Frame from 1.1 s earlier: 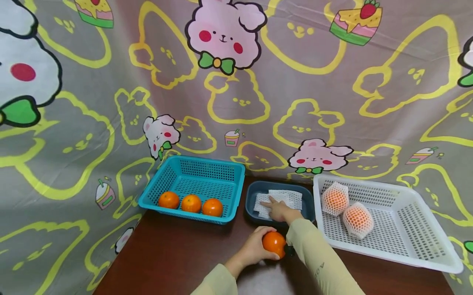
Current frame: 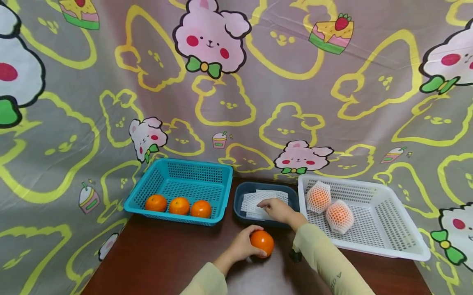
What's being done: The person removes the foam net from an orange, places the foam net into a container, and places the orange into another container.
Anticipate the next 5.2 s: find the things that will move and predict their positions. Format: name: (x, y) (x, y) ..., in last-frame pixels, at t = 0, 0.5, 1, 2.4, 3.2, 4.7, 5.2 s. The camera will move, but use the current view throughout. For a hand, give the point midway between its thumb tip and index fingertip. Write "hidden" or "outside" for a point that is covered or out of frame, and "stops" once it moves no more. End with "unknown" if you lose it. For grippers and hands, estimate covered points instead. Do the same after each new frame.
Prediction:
bare orange: (261, 243) (255, 238) (244, 224) (197, 190) (204, 187) (207, 191) (200, 192)
left hand: (265, 242) (259, 236) (247, 222) (198, 185) (201, 183) (203, 185) (195, 187)
right hand: (260, 208) (263, 206) (259, 202) (222, 205) stops

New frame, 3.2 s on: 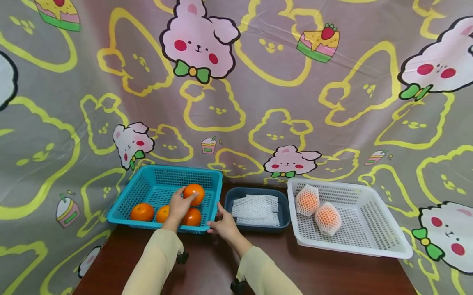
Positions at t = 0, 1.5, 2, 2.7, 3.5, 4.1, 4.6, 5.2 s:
left hand: (190, 189) (192, 192) (184, 194) (183, 190) (189, 191) (208, 193) (234, 201) (267, 211)
right hand: (212, 213) (212, 212) (211, 213) (212, 213) (222, 210) (251, 204) (285, 206) (322, 204)

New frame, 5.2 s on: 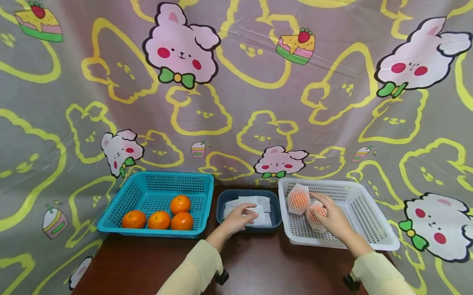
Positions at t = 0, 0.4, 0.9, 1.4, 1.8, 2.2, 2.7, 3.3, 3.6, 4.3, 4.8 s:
orange with foam netting: (318, 215) (318, 215) (319, 215) (318, 214) (316, 212) (316, 211) (318, 211) (318, 215) (318, 217) (313, 215) (304, 211)
white foam net sleeve: (318, 215) (318, 215) (319, 214) (318, 213) (316, 210) (316, 210) (318, 210) (318, 214) (318, 217) (312, 214) (303, 210)
left hand: (258, 211) (273, 212) (282, 217) (286, 219) (285, 219) (285, 220) (285, 220) (285, 221) (285, 220) stops
right hand: (310, 202) (317, 203) (323, 209) (323, 210) (319, 213) (319, 212) (320, 212) (321, 215) (321, 217) (313, 214) (304, 210)

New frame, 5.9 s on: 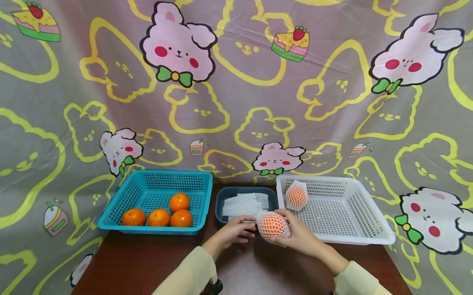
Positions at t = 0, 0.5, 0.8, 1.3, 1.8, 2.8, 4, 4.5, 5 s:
orange with foam netting: (273, 226) (265, 236) (261, 245) (256, 248) (254, 247) stops
white foam net sleeve: (273, 225) (265, 236) (261, 244) (256, 247) (254, 246) stops
left hand: (255, 223) (249, 228) (247, 232) (248, 237) (247, 239) (243, 236) (251, 240) (248, 241) (252, 238)
right hand: (273, 226) (266, 235) (262, 241) (256, 244) (256, 244) (254, 242) (254, 243) (254, 243) (255, 237)

